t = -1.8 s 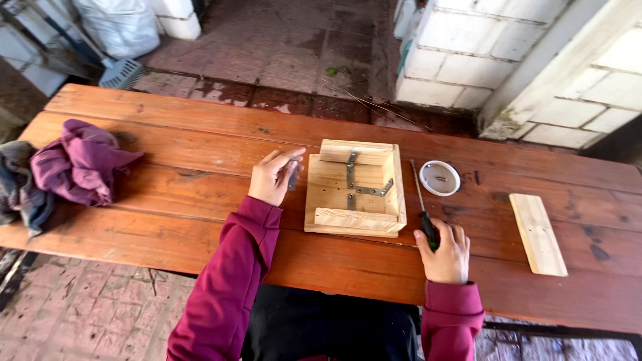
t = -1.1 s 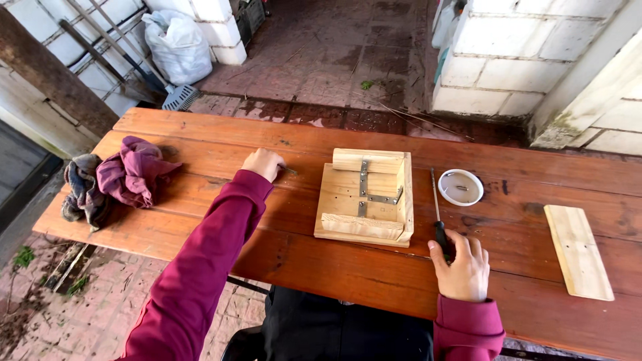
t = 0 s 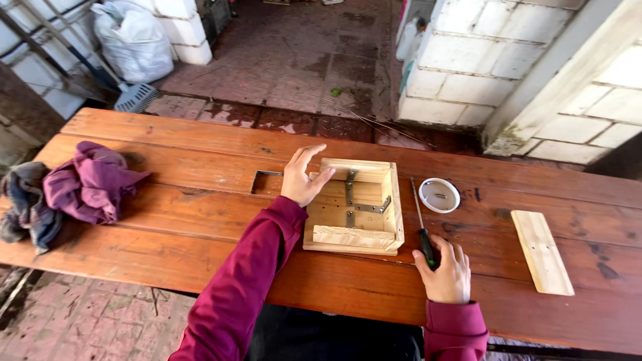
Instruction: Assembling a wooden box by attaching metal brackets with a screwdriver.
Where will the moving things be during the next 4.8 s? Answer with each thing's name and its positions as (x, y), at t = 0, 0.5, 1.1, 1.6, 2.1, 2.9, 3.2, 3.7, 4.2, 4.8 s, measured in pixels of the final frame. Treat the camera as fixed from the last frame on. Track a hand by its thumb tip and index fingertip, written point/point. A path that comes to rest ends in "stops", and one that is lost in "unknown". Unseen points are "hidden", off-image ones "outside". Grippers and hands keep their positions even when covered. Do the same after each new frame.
black and green screwdriver: (422, 227) (422, 227) (422, 227) (422, 227) (422, 227) (430, 174) (394, 205) stops
left hand: (332, 168)/(325, 147) (326, 174)/(325, 164) (321, 184)/(316, 171) (316, 215)/(302, 215) (316, 235)/(310, 217) (328, 192)/(318, 164) stops
right hand: (417, 254)/(432, 238) (418, 255)/(435, 238) (375, 266)/(389, 251) (385, 246)/(394, 218) (376, 264)/(396, 229) (451, 187)/(445, 178) (419, 200)/(414, 203) (414, 193)/(408, 202) (418, 189)/(411, 199) (420, 185)/(413, 197)

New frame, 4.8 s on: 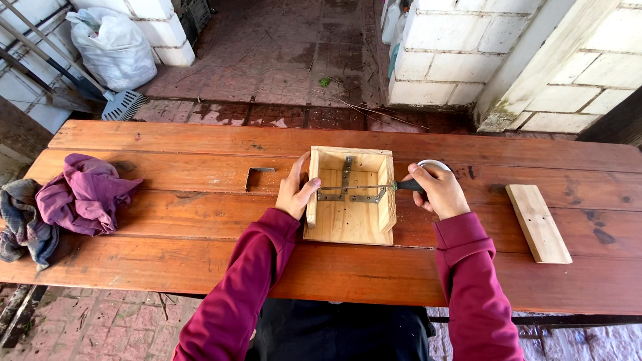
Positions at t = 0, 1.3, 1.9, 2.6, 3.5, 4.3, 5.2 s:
right hand: (411, 166)/(406, 178) (401, 184)/(398, 187) (402, 179)/(401, 183) (414, 181)/(396, 188) (399, 185)/(401, 184) (408, 172)/(410, 206) (413, 174)/(407, 185)

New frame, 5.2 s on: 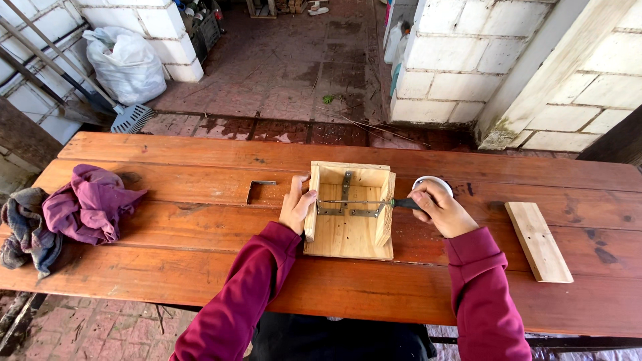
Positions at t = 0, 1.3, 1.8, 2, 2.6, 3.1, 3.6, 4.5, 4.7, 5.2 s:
right hand: (415, 189)/(408, 200) (413, 198)/(407, 185) (428, 178)/(418, 208) (420, 184)/(412, 211) (412, 195)/(406, 185) (410, 205)/(406, 200) (411, 205)/(412, 192) (408, 203)/(405, 189) (422, 189)/(410, 184) (417, 195)/(412, 179)

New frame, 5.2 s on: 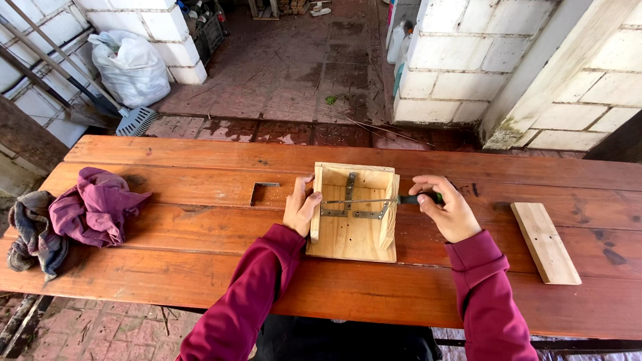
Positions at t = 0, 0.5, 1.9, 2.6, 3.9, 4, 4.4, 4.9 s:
black and green screwdriver: (389, 201) (390, 201) (389, 206) (424, 231) (418, 225) stops
small metal screw: (327, 202) (328, 202) hidden hidden hidden hidden hidden (349, 187)
right hand: (421, 196)/(415, 179) (420, 195)/(416, 179) (403, 216)/(403, 202) (426, 254)/(436, 241) (330, 206)/(333, 202) (330, 205)/(331, 200) (330, 204)/(330, 201) (353, 192)/(351, 185)

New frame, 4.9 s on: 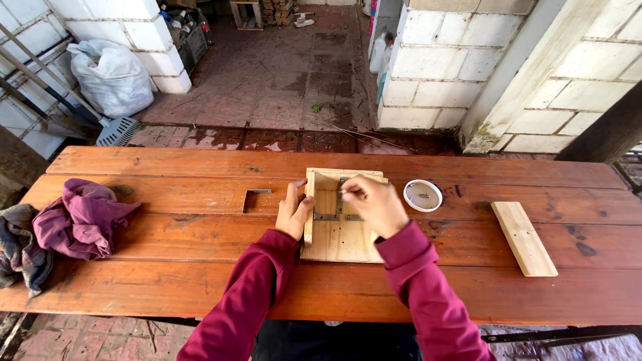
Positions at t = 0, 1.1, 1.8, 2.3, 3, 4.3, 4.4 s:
black and green screwdriver: (408, 227) (408, 227) (408, 227) (407, 226) (381, 211) (372, 208) (371, 208)
small metal screw: (342, 192) (427, 193) hidden hidden hidden hidden hidden
right hand: (345, 197)/(344, 190) (428, 195)/(428, 193) (430, 195)/(430, 195) (400, 242)/(413, 230) (399, 214)/(395, 207) (381, 204)/(383, 207) (380, 209)/(380, 205)

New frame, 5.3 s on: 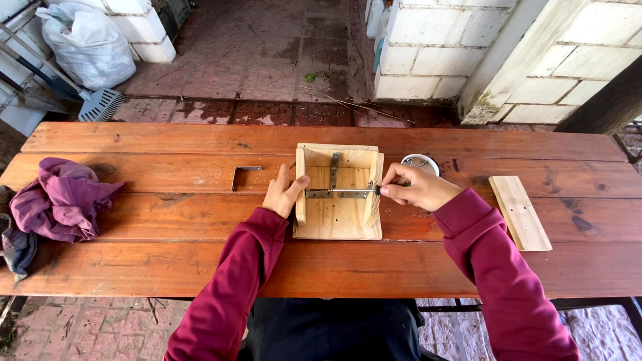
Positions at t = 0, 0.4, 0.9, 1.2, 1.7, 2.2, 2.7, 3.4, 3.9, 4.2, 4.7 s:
black and green screwdriver: (368, 190) (367, 189) (365, 190) (366, 185) (368, 189) (367, 186) (365, 183) (363, 177) (365, 185) stops
right hand: (383, 190)/(384, 188) (382, 191)/(384, 186) (380, 193)/(381, 183) (386, 174)/(385, 184) (384, 192)/(388, 187) (379, 183)/(386, 189) (379, 183)/(380, 177) (381, 181)/(383, 172) (378, 177)/(382, 186) (377, 178)/(382, 184) (377, 186)/(381, 175)

